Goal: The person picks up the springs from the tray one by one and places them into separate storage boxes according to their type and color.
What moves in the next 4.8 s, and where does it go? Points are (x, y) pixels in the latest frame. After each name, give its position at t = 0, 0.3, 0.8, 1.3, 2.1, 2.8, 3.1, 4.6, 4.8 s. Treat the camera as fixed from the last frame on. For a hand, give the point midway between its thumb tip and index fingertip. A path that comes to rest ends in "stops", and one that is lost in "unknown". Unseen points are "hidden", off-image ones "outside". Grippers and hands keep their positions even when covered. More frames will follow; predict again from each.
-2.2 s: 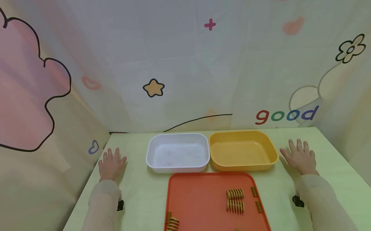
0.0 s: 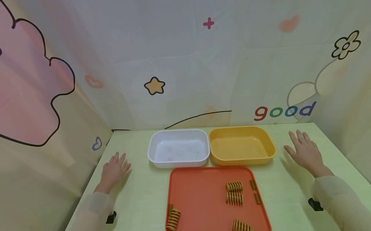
left hand: (133, 156) (136, 160) (142, 162) (147, 165) (157, 170) (164, 171) (168, 172) (175, 174) (176, 174)
right hand: (281, 137) (281, 137) (276, 138) (271, 141) (259, 144) (249, 154) (245, 159) (234, 177) (233, 178)

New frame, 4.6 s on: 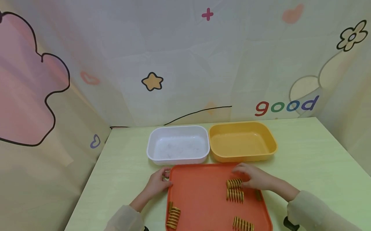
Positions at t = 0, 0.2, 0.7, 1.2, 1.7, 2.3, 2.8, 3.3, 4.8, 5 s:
large gold spring: (234, 184) (234, 184) (234, 184) (234, 184) (233, 183) (234, 175) (235, 168) (236, 161) (233, 147) (233, 146)
right hand: (235, 174) (234, 176) (232, 178) (232, 179) (232, 178) (233, 171) (234, 165) (235, 160) (232, 145) (232, 144)

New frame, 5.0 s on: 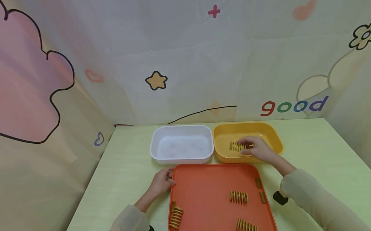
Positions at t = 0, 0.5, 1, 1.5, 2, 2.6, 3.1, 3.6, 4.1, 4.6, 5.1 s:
large gold spring: (238, 147) (238, 144) (239, 142) (239, 139) (238, 139) (238, 139) (237, 141) (226, 152) stops
right hand: (237, 145) (237, 143) (238, 141) (238, 139) (237, 138) (238, 138) (238, 137) (242, 136) (244, 139) (246, 143) (247, 147)

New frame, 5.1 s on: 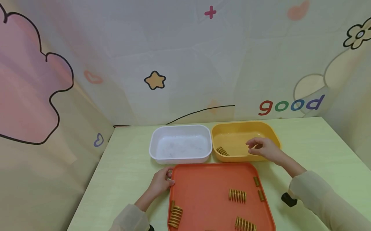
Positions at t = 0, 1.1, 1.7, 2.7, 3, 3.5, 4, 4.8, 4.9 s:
small gold spring: (256, 182) (256, 182) (256, 182) (255, 181) (253, 181) (252, 180) (250, 180) (246, 167) (245, 166)
right hand: (245, 146) (248, 160) (248, 167) (250, 173) (249, 172) (248, 176) (248, 176) (243, 164) (243, 163)

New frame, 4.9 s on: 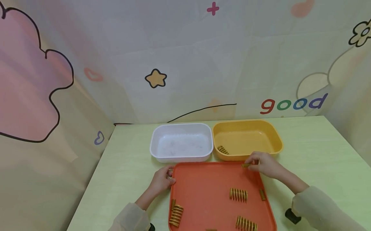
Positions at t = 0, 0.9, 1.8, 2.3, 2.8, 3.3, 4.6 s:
small gold spring: (246, 165) (243, 160) (234, 152) (230, 148) (226, 147) (219, 146) (207, 143)
right hand: (244, 162) (242, 158) (233, 152) (228, 148) (225, 146) (219, 146) (208, 142)

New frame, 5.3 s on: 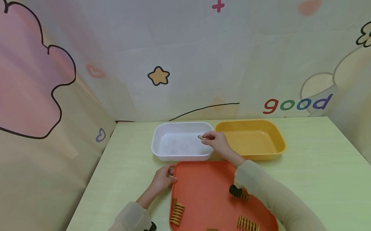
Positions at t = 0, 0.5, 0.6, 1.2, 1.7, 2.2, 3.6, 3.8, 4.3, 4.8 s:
small gold spring: (202, 137) (198, 135) (197, 134) (194, 133) (191, 133) (191, 132) (191, 141) (191, 141) (190, 142) (190, 147)
right hand: (202, 138) (199, 135) (198, 135) (195, 133) (192, 133) (192, 133) (191, 140) stops

